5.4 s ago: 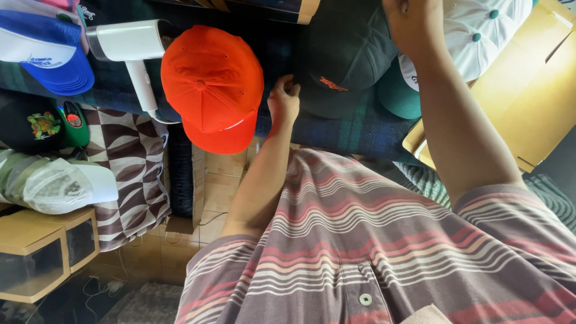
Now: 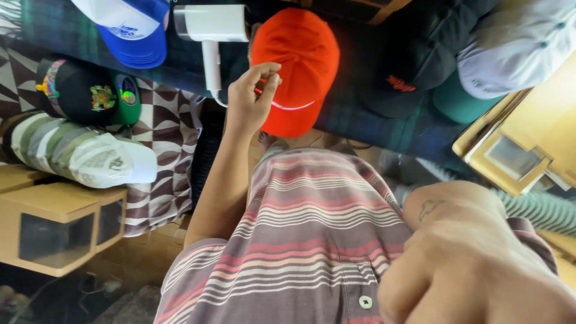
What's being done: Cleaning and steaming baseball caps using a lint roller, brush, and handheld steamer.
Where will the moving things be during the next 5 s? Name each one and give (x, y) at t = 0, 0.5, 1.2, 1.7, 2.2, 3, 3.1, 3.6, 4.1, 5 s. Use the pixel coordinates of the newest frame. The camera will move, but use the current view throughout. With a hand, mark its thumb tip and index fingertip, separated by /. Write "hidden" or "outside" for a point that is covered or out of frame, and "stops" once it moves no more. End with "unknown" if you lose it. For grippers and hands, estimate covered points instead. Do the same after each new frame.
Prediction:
red baseball cap: (295, 70) (295, 70) (295, 70) (289, 75) (293, 80) (282, 74) (280, 80) stops
white handheld steamer: (212, 31) (212, 31) (212, 31) (212, 31) (212, 31) (212, 31) (212, 31) (213, 27) (285, 98) (330, 63)
left hand: (274, 78)/(279, 68) (236, 87)/(245, 81) (243, 72)/(242, 56) (282, 77)/(265, 54) (293, 59)/(288, 38) (254, 40)/(259, 22) (228, 58)/(222, 43) (218, 67)/(222, 67) (238, 134)/(233, 97) (290, 95)/(282, 43)

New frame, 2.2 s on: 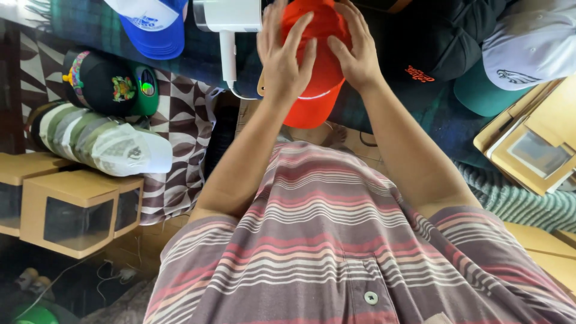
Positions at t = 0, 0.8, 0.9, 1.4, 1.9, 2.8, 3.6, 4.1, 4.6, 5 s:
red baseball cap: (312, 61) (299, 54) (297, 63) stops
white handheld steamer: (227, 22) (227, 22) (227, 22) (227, 10) (295, 72) (348, 37) (345, 24) (389, 84) (373, 108) (371, 111)
left hand: (313, 38)/(310, 15) (274, 18)/(279, 2) (246, 40)/(240, 25) (236, 51)/(239, 52) (256, 114)/(252, 73) (309, 77)/(303, 22) (301, 73)/(280, 3) (303, 78)/(279, 4) (297, 78)/(278, 5) (295, 78)/(277, 6)
right hand: (332, 37)/(335, 5) (353, 19)/(355, 13) (358, 51)/(365, 38) (296, 100)/(292, 91) (237, 61)/(260, 56) (341, 41)/(353, 51) (351, 8)/(365, 61) (396, 88)/(382, 100) (361, 117)/(358, 122) (356, 119)/(354, 123)

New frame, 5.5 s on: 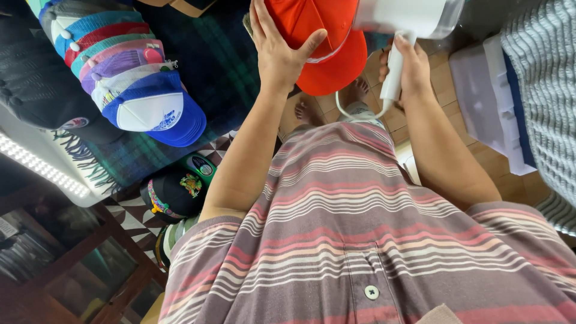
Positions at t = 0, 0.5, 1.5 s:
white handheld steamer: (407, 20) (362, 92) (294, 95)
left hand: (320, 36)/outside (316, 37)/(263, 1) (299, 114)/(267, 81)
right hand: (398, 37)/(393, 45) (353, 124)/(348, 112) (321, 117)/(310, 109)

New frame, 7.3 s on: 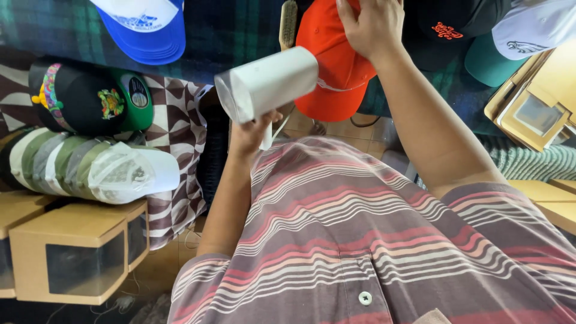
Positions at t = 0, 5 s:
white handheld steamer: (266, 86) (251, 53)
left hand: (275, 111)/(267, 94) (270, 78)/(259, 75)

